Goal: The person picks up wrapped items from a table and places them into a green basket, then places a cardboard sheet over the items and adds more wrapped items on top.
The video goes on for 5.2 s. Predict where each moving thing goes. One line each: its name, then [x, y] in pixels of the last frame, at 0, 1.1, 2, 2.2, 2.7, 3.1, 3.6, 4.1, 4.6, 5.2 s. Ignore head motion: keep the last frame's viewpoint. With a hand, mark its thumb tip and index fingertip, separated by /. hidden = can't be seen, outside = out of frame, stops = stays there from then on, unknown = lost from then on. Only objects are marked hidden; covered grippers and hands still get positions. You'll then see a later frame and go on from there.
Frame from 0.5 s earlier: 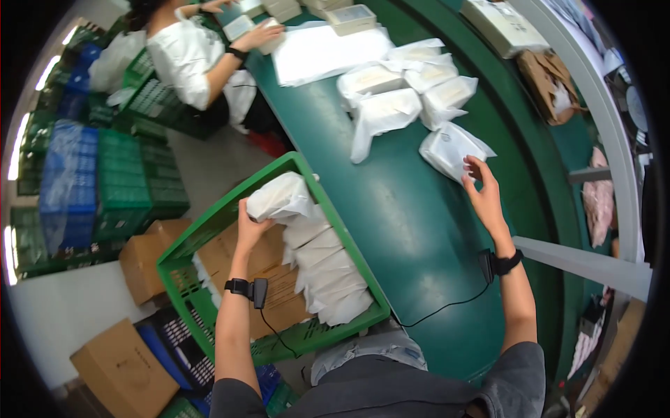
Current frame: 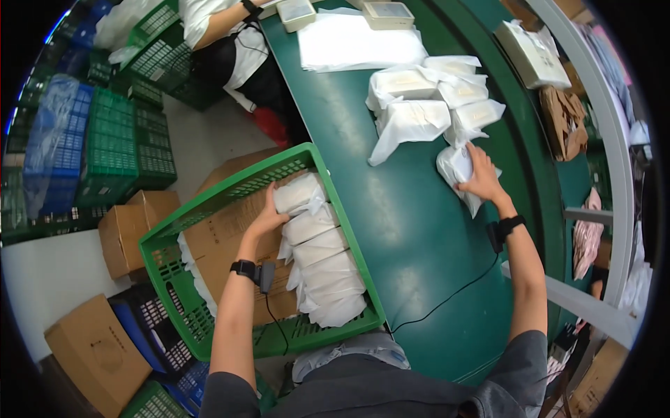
white wrapped box: [460, 170] [284, 305] [294, 321] stops
white wrapped box: [417, 119] [417, 119] [265, 239] [256, 292] [297, 295] [296, 297] [292, 303] stops
white wrapped box: [402, 85] [402, 85] [402, 85] [402, 85] [393, 90] [362, 119] [277, 286] [289, 274] [285, 280] [287, 285]
white wrapped box: [475, 116] [475, 116] [475, 116] [475, 116] [475, 116] [475, 116] [475, 116] [475, 116] [461, 136] [266, 257]
left hand: [288, 216]/[280, 186] [278, 318]/[268, 295] [251, 298]/[245, 289] [244, 290]/[249, 281] [283, 295]/[276, 288] [285, 296]/[273, 288] [250, 281]/[242, 273] [272, 276]/[259, 267] [271, 283]/[258, 276] [254, 278]/[250, 271]
right hand: [458, 188]/[467, 146] [351, 247]/[347, 231] [295, 249]/[296, 219] [276, 297]/[271, 278] [412, 90]/[397, 57] [384, 133]/[386, 105] [286, 283]/[275, 264] [468, 164]/[468, 135] [472, 136]/[470, 119] [267, 263]/[254, 245]

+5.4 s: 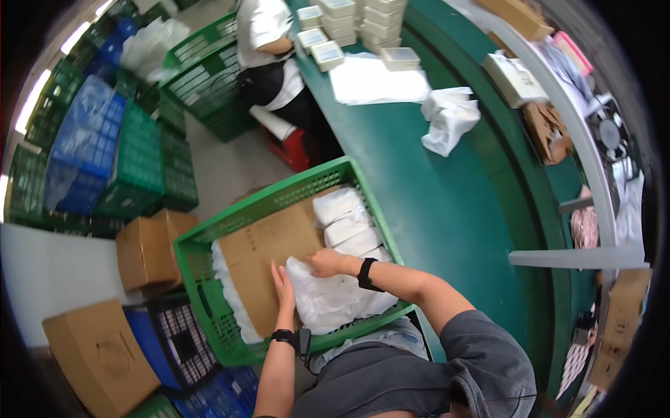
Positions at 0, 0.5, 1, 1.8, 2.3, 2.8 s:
white wrapped box: [337, 205] [337, 205] [337, 205] [357, 227] [339, 217] [339, 217]
white wrapped box: [453, 121] [452, 128] [445, 145] [319, 211] [330, 196] [330, 196]
left hand: [286, 269]/[275, 265] [298, 271]/[286, 265] [329, 218]/[321, 201] [352, 227]/[340, 212] [319, 213]/[313, 210] [313, 253]/[290, 237]
right hand: [320, 272]/[311, 259] [459, 122]/[458, 103] [469, 151]/[466, 132] [342, 197]/[330, 185] [409, 138]/[392, 116] [451, 113]/[443, 98]

